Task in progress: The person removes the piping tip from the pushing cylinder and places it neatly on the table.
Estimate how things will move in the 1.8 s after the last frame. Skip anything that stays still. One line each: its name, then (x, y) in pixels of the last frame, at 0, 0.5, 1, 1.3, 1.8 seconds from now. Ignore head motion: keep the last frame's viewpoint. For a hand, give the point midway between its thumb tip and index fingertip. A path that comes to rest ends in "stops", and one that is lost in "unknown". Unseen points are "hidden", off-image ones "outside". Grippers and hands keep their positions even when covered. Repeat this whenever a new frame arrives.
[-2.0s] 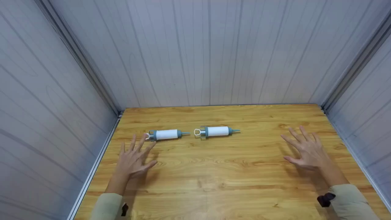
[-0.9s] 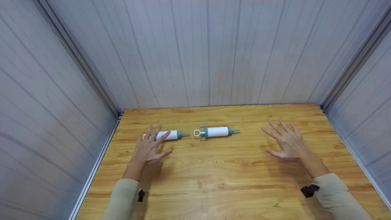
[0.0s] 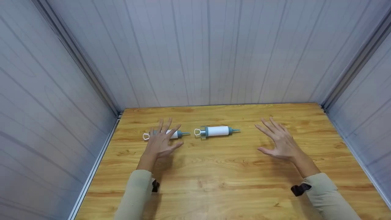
left hand: (180, 132) (188, 129) (195, 125) (200, 125) (208, 126)
right hand: (255, 136) (252, 135) (250, 131) stops

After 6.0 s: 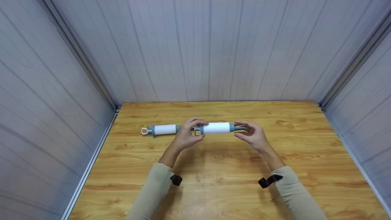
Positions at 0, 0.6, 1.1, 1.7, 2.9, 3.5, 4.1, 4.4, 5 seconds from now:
white icing syringe cylinder: (215, 128) (218, 129) (218, 130) (220, 131) (219, 134) stops
teal piping tip with collar: (236, 128) (239, 129) (239, 130) (241, 131) (240, 134) stops
left hand: (205, 129) (208, 130) (210, 130) (211, 131) (210, 134) stops

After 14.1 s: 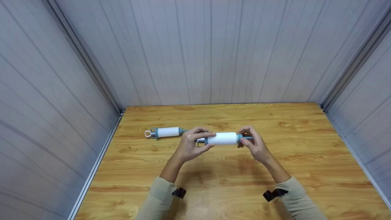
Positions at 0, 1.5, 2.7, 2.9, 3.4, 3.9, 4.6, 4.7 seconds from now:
white icing syringe cylinder: (221, 139) (220, 139) (219, 139) (217, 139) (213, 138) (209, 135) (206, 141) (206, 142)
left hand: (213, 139) (213, 139) (211, 139) (209, 139) (204, 138) (201, 136) (199, 141) (199, 141)

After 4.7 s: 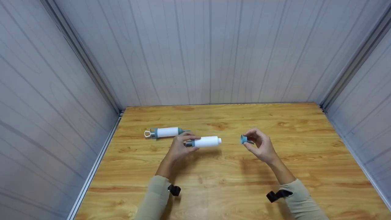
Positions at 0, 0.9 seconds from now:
white icing syringe cylinder: (205, 142) (201, 149)

